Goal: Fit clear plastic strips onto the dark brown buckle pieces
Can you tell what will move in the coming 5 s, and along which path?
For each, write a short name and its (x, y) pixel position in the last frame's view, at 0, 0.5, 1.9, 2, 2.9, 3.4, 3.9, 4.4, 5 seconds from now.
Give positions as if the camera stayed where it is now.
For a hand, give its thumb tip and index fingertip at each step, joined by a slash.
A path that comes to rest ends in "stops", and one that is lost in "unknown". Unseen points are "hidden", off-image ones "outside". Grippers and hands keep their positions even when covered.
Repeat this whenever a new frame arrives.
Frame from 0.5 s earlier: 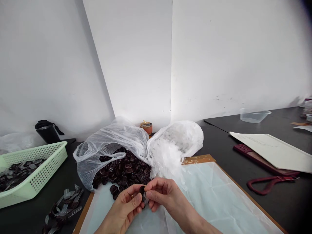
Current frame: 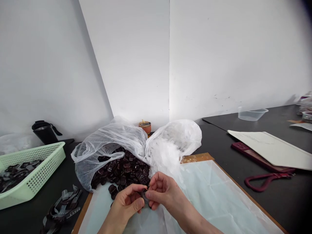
dark brown buckle with clear strip: (144, 194) (144, 195) (142, 196) (142, 196) (128, 177) (49, 193) stops
dark brown buckle piece: hidden hidden hidden hidden hidden hidden (144, 185) (135, 183) (134, 184)
clear plastic strip: hidden hidden hidden hidden hidden hidden hidden (150, 176) (144, 181)
left hand: (145, 198)/(147, 189) (146, 199)/(147, 190) (142, 191)/(141, 201) (142, 191)/(142, 201) (116, 174)/(119, 176) (91, 169)/(90, 179) (142, 186)/(148, 178) (132, 179)/(135, 176) (132, 184)/(130, 184)
right hand: (143, 193)/(152, 186) (143, 192)/(150, 188) (146, 195)/(147, 195) (146, 195)/(146, 193) (149, 185)/(149, 181) (166, 188)/(159, 188) (155, 187)/(145, 182) (149, 176)/(151, 178) (148, 187)/(150, 178)

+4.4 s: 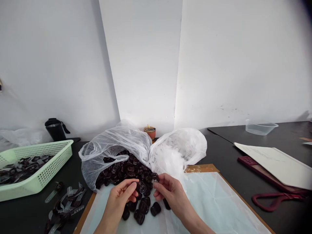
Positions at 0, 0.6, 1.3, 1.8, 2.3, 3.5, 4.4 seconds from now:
dark brown buckle piece: (139, 187) (138, 188) (137, 193) (138, 193) (142, 199) (147, 202) (146, 202)
clear plastic strip: (155, 181) (148, 186) (148, 192) (147, 195) (146, 201) stops
left hand: (137, 182)/(139, 180) (136, 188)/(134, 187) (138, 188)/(136, 185) (139, 195)/(137, 185) (142, 195)/(141, 190) (147, 198)/(149, 194) (145, 196)/(147, 193)
right hand: (154, 182)/(155, 184) (152, 192)/(154, 184) (149, 198)/(151, 190) (147, 195)/(149, 196) (148, 201)/(150, 205) (148, 199)/(148, 200) (147, 197)/(145, 202)

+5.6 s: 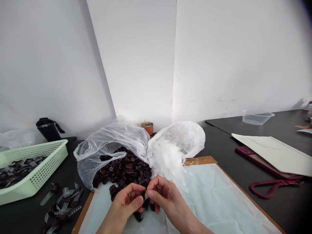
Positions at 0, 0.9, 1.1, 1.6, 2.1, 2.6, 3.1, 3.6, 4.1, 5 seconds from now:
clear plastic strip: (146, 196) (146, 197) (145, 197) (146, 197) (146, 198) (148, 199) (144, 198) (139, 196) (140, 193) hidden
left hand: (145, 195)/(146, 192) (148, 202)/(148, 194) (147, 201)/(147, 192) (147, 199)/(147, 193) (150, 202)/(149, 194) (149, 197)/(150, 195) (147, 197)/(141, 184) (132, 192)/(128, 192) (140, 189)/(140, 189) (138, 208)/(132, 171)
right hand: (147, 189)/(149, 193) (146, 196)/(152, 189) (146, 194)/(152, 189) (146, 196)/(153, 190) (148, 196)/(153, 189) (148, 198)/(155, 193) (145, 213)/(145, 200) (154, 205)/(146, 197) (148, 200)/(147, 191) (177, 181)/(165, 174)

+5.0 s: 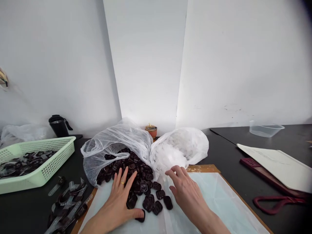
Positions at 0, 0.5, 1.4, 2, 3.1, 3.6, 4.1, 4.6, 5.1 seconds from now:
dark brown buckle piece: hidden hidden hidden (136, 182) (145, 187) (142, 182) (144, 184) (148, 193) (150, 196)
clear plastic strip: hidden hidden (157, 183) (153, 180) (148, 183) (149, 189) (151, 186) (151, 192) (152, 194)
left hand: (138, 209)/(135, 172) (145, 192)/(144, 171) (141, 188)/(146, 184) (138, 177)/(141, 174) (143, 184)/(143, 188) (141, 182)/(138, 186) (143, 183)/(140, 186) (147, 187)/(144, 195) (150, 190)/(146, 198)
right hand: (178, 186)/(167, 178) (174, 192)/(163, 192) (161, 186)/(157, 178) (153, 181)/(154, 185) (150, 186)/(152, 192) (152, 188)/(154, 196) (154, 184)/(157, 192) (152, 194)/(148, 193) (155, 197)/(152, 198)

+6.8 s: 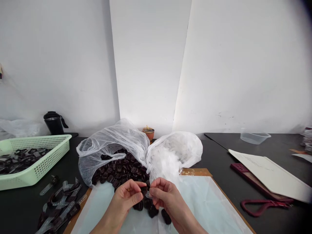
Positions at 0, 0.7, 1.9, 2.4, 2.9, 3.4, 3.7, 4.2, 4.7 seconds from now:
dark brown buckle piece: (144, 190) (144, 192) (144, 193) (143, 192) (145, 196) (145, 198) (144, 195) (141, 195) (143, 192)
left hand: (144, 192)/(139, 194) (145, 196)/(139, 196) (146, 197)/(143, 192) (144, 197)/(142, 191) (145, 202)/(145, 195) (143, 204)/(144, 195) (142, 200)/(144, 195) (144, 200)/(143, 184) (145, 194)/(143, 189)
right hand: (149, 189)/(152, 189) (150, 188)/(153, 188) (147, 188)/(153, 186) (148, 192)/(151, 187) (147, 194)/(153, 189) (147, 194)/(152, 187) (149, 193)/(150, 187) (143, 196)/(144, 193) (145, 195)/(146, 200)

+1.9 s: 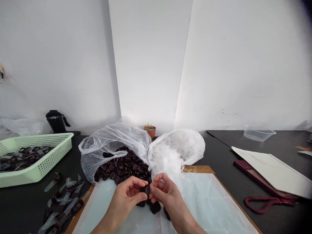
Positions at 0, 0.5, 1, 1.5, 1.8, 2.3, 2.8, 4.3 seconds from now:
left hand: (148, 194)/(145, 188) (145, 193)/(144, 188) (147, 198)/(146, 192) (145, 200)/(146, 192) (144, 196)/(146, 191) (146, 196)/(145, 180) (147, 190)/(144, 185) (147, 195)/(145, 187)
right hand: (149, 185)/(155, 183) (150, 189)/(153, 183) (149, 191)/(155, 185) (149, 191)/(154, 184) (150, 190)/(152, 184) (145, 192)/(146, 190) (147, 191)/(147, 196) (147, 195)/(152, 184)

